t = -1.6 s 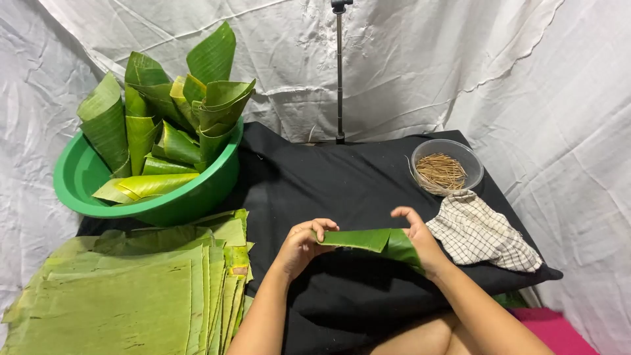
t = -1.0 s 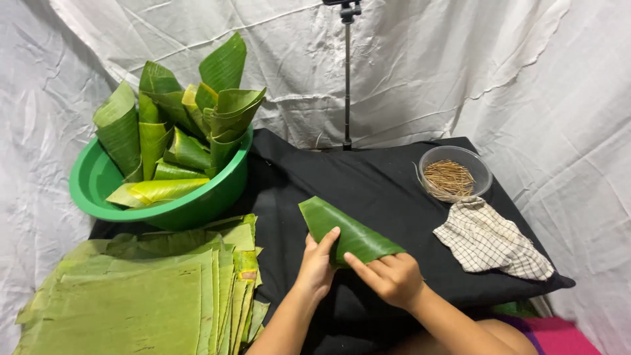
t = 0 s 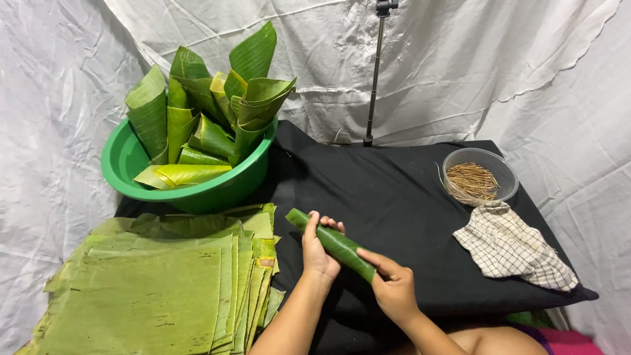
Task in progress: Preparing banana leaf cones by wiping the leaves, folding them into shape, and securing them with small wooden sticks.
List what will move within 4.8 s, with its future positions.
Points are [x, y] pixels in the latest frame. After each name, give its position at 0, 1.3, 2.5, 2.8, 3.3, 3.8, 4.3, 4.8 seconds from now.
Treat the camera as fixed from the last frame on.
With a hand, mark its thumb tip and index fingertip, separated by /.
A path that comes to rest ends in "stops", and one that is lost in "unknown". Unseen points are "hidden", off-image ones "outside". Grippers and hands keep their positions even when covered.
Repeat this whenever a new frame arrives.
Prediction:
banana leaf cone piece: [337, 247] [364, 259] [398, 221] [404, 242] [396, 237] [382, 245] [383, 239] [395, 246]
left hand: [317, 212]/[313, 216] [326, 210]/[333, 209] [346, 229]/[346, 212] [365, 242]/[367, 234] [357, 232]/[363, 219] [353, 220]/[358, 222] [350, 225]/[356, 221] [372, 245]/[358, 210]
right hand: [363, 266]/[359, 252] [391, 270]/[382, 266] [459, 255]/[457, 233] [442, 249]/[454, 228] [441, 250]/[438, 240] [448, 236]/[449, 248] [430, 242]/[426, 242] [410, 255]/[420, 266]

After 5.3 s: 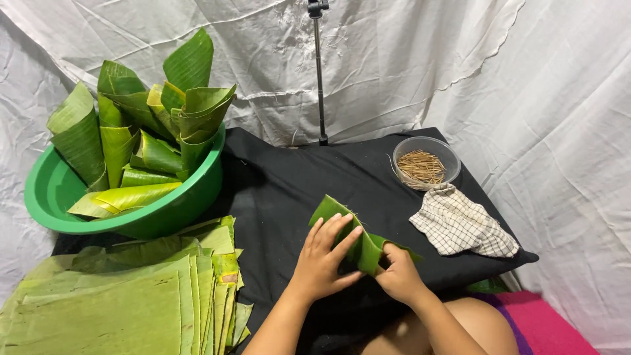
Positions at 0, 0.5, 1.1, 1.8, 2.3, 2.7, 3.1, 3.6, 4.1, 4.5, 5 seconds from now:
banana leaf cone piece: [359, 240] [364, 268] [370, 260] [355, 234] [349, 227] [361, 235] [374, 229] [373, 231] [358, 227] [357, 147] [383, 144]
left hand: [362, 270]/[360, 230] [352, 284]/[360, 260] [352, 256]/[356, 275] [330, 231]/[353, 265] [324, 226]/[336, 266] [329, 236]/[345, 251] [364, 270]/[350, 229] [351, 250]/[369, 272] [342, 248]/[354, 253] [360, 174]/[368, 173] [386, 167]/[394, 169]
right hand: [364, 262]/[369, 259] [377, 276]/[372, 280] [381, 266]/[382, 270] [371, 246]/[371, 238] [354, 267]/[385, 216] [347, 264]/[372, 218] [356, 252]/[384, 212] [380, 222]/[380, 217] [401, 214]/[401, 189] [449, 172]/[451, 169] [412, 183]/[418, 178]

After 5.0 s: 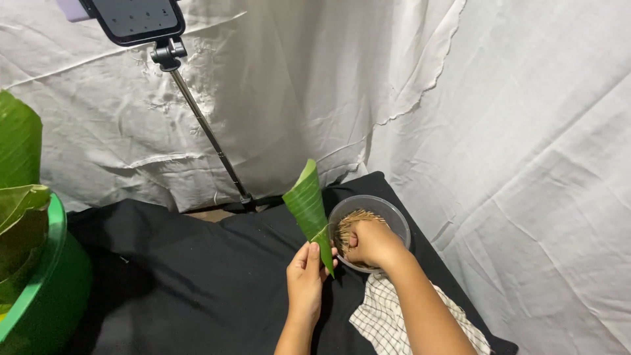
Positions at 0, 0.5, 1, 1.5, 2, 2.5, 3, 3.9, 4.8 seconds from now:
small wooden stick: hidden hidden [344, 229] [332, 229] [332, 230] [331, 229] [334, 233] [331, 237] [332, 239]
left hand: [315, 243]/[328, 240] [312, 238]/[325, 233] [320, 239]/[327, 230] [323, 239]/[330, 227] [326, 242]/[332, 229] [329, 242]/[336, 232] [327, 242]/[334, 231] [328, 241]/[332, 232] [334, 248]/[333, 232]
right hand: [353, 255]/[358, 248] [363, 238]/[354, 236] [345, 229]/[349, 215] [339, 226]/[343, 223] [339, 227]/[343, 226] [336, 231]/[341, 231] [338, 231]/[339, 228] [333, 239]/[334, 239] [334, 240]/[334, 237]

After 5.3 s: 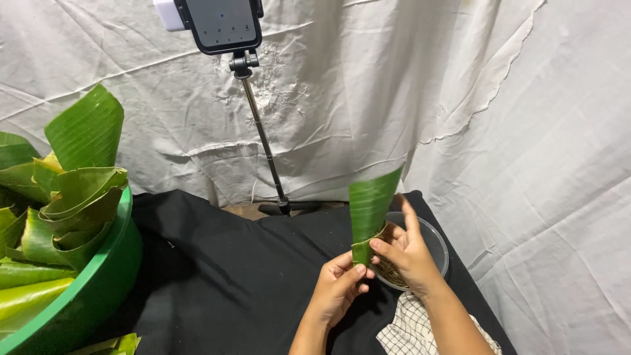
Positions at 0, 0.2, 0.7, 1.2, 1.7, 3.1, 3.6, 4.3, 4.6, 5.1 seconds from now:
banana leaf cone piece: [369, 214] [377, 215] [382, 247] outside outside outside outside outside outside outside
left hand: [366, 267]/[372, 251] [371, 274]/[373, 252] [320, 285]/[316, 268] outside outside outside outside outside outside outside
right hand: [374, 242]/[401, 195] [380, 240]/[425, 191] [436, 256]/[426, 233] outside outside outside outside outside outside outside

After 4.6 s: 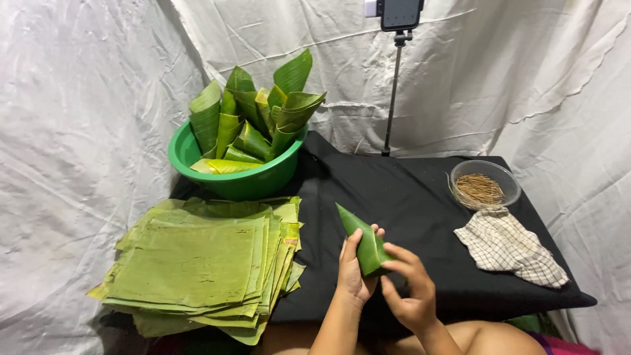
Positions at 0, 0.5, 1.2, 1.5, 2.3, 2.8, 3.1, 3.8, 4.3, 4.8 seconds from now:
banana leaf cone piece: [365, 244] [368, 248] [283, 132] [277, 131] [257, 140] stops
rectangular banana leaf sheet: hidden hidden hidden hidden hidden hidden hidden [252, 261] [281, 251] [322, 244]
scuffed pale banana leaf sheet: [187, 259] [187, 259] [187, 259] [187, 259] [187, 259] [195, 258] [198, 254] [188, 242] [196, 245] [226, 244]
left hand: [360, 231]/[363, 229] [344, 237]/[309, 238] [274, 132]/[260, 133] [271, 133]/[260, 136] [180, 204]/[182, 196] [157, 268]/[134, 264] [148, 269]/[138, 273] [138, 271]/[117, 258] [235, 273]/[231, 250] [307, 295]/[302, 257]
right hand: [384, 277]/[383, 265] [385, 253]/[379, 234] [291, 120]/[294, 122] [288, 121]/[286, 121] [293, 191]/[288, 184] [260, 256]/[257, 246] [259, 254]/[258, 236] [280, 241]/[293, 215] [320, 248]/[312, 239] [377, 246]/[365, 230]

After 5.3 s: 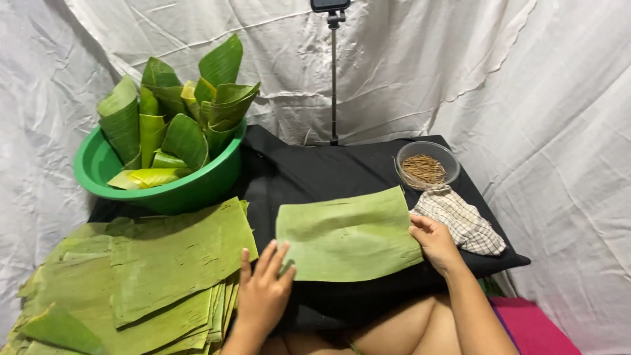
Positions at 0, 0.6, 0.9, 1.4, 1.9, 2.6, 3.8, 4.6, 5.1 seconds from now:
rectangular banana leaf sheet: [345, 237] [360, 245] [360, 245] [360, 245] [360, 245] [360, 245] [351, 248] [370, 240] [370, 240]
white checkered cloth: [461, 219] [455, 218] [465, 196] [335, 231] [412, 216] [414, 236] [478, 233] [485, 233] [466, 211]
left hand: [290, 278]/[294, 270] [312, 252]/[310, 234] [312, 257]/[303, 235] [305, 259]/[299, 236] [306, 262]/[302, 238] [301, 281]/[300, 239] [292, 253]/[297, 246] [315, 259]/[314, 240] [313, 253]/[306, 235]
right hand: [409, 228]/[404, 215] [446, 230]/[447, 216] [472, 212]/[478, 199] [307, 251]/[314, 222] [408, 219]/[406, 201] [398, 248]/[398, 227] [407, 275]/[402, 266] [447, 221]/[439, 202] [469, 208]/[472, 197]

